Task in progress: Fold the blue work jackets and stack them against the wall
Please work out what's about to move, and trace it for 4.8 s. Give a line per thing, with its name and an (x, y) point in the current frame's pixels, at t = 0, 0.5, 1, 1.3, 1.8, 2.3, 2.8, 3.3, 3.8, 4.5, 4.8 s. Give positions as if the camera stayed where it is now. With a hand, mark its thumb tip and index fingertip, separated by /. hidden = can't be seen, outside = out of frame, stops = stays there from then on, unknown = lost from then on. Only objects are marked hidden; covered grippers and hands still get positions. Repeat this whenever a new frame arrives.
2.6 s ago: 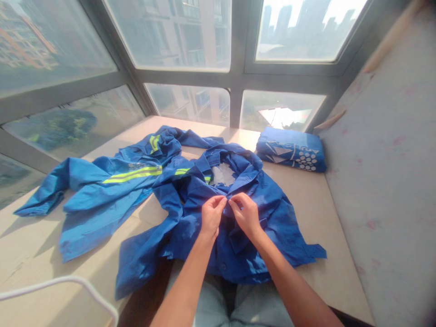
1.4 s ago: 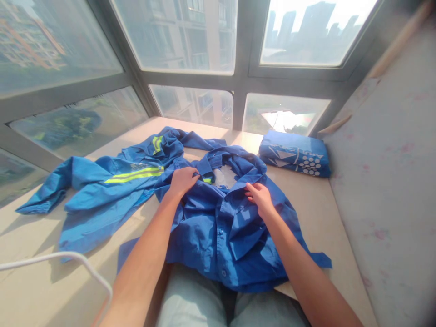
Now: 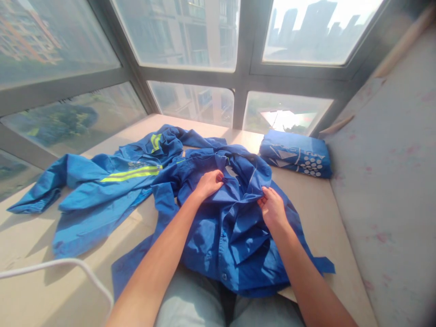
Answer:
left hand: (221, 184)/(224, 179) (226, 169)/(227, 171) (235, 178)/(234, 175) (233, 176)/(234, 176) (227, 184)/(230, 183) (229, 187)/(233, 185) (231, 189)/(237, 187) (234, 186)/(233, 187) (234, 187)/(232, 189) stops
right hand: (262, 187)/(264, 190) (262, 183)/(263, 185) (261, 183)/(262, 187) (261, 183)/(262, 181) (232, 185)/(230, 185) (234, 187)/(233, 187) (236, 188)/(236, 190) (235, 191)/(232, 188) (237, 191)/(234, 193) (235, 194)/(234, 196) (234, 192)/(235, 197)

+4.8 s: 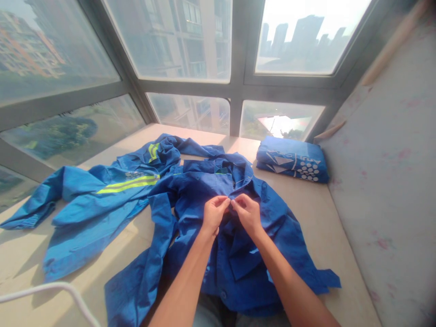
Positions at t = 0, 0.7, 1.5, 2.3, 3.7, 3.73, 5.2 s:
left hand: (232, 199)/(230, 199) (227, 198)/(229, 194) (228, 185)/(227, 183) (227, 193)/(226, 192) (232, 192)/(231, 190) (231, 192)/(230, 190) (228, 195)/(227, 193)
right hand: (232, 201)/(233, 206) (247, 181)/(247, 182) (256, 183)/(256, 182) (242, 195)/(242, 193) (233, 192)/(229, 189) (232, 193)/(229, 190) (232, 193)/(231, 196)

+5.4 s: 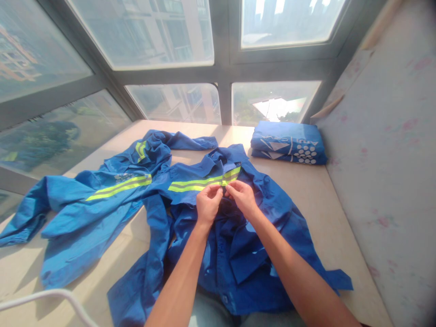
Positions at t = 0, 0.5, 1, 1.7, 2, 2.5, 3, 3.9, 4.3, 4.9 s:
dark blue work jacket with yellow stripes: (225, 230) (226, 229) (225, 231) (225, 227) (226, 227) (230, 223) (227, 207) stops
left hand: (222, 189)/(221, 187) (219, 190)/(217, 187) (220, 191)/(219, 188) (216, 177)/(214, 164) (201, 223)/(205, 212) (214, 201)/(216, 190) (214, 173)/(214, 166) (211, 203)/(214, 190) (207, 203)/(212, 191) (218, 191)/(219, 183)
right hand: (225, 186)/(226, 189) (223, 188)/(224, 189) (224, 187)/(224, 191) (256, 199)/(251, 196) (308, 249)/(300, 243) (235, 278)/(225, 262) (228, 275)/(221, 257) (221, 270)/(217, 271) (232, 283)/(226, 284) (231, 280)/(227, 288)

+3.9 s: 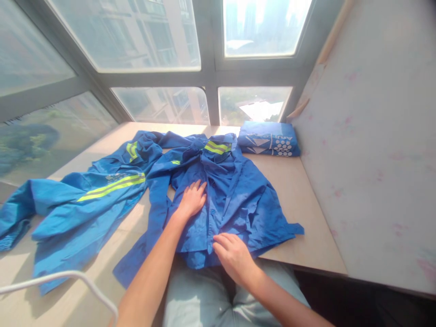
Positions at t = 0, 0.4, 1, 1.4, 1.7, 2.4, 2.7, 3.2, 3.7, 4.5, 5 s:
left hand: (204, 195)/(206, 183) (200, 195)/(204, 185) (210, 184)/(211, 177) (204, 189)/(203, 183) (207, 184)/(203, 177) (211, 183)/(211, 177) (210, 185)/(209, 176) (212, 248)/(211, 236) (196, 250)/(203, 235) (182, 252)/(182, 257) (174, 246)/(171, 240)
right hand: (216, 248)/(212, 250) (226, 254)/(221, 257) (224, 254)/(222, 261) (225, 255)/(221, 261) (226, 255)/(221, 261) (227, 255)/(219, 256) (227, 250)/(218, 249) (233, 226)/(226, 225) (244, 238)/(236, 237) (296, 236)/(287, 221) (301, 220)/(296, 212)

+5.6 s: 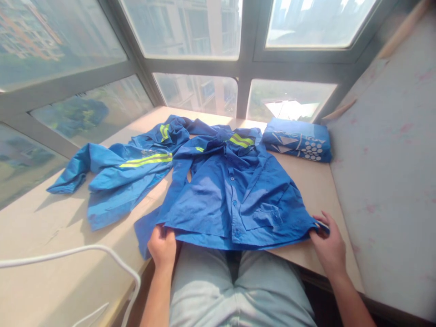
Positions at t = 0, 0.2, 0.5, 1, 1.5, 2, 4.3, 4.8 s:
left hand: (169, 225)/(168, 221) (165, 225)/(165, 220) (166, 230)/(164, 219) (167, 230)/(166, 234) (159, 226)/(158, 218) (155, 230)/(148, 213) unknown
right hand: (309, 225)/(322, 211) (318, 223)/(331, 212) (319, 223)/(335, 218) (313, 223)/(316, 220) (320, 226)/(318, 217) (314, 230)/(308, 222) unknown

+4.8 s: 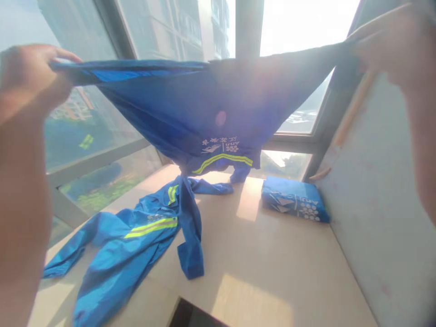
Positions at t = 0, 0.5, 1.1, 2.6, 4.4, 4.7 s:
dark blue work jacket with yellow stripes: hidden (234, 232) (235, 247) (234, 243) (236, 238) (241, 240)

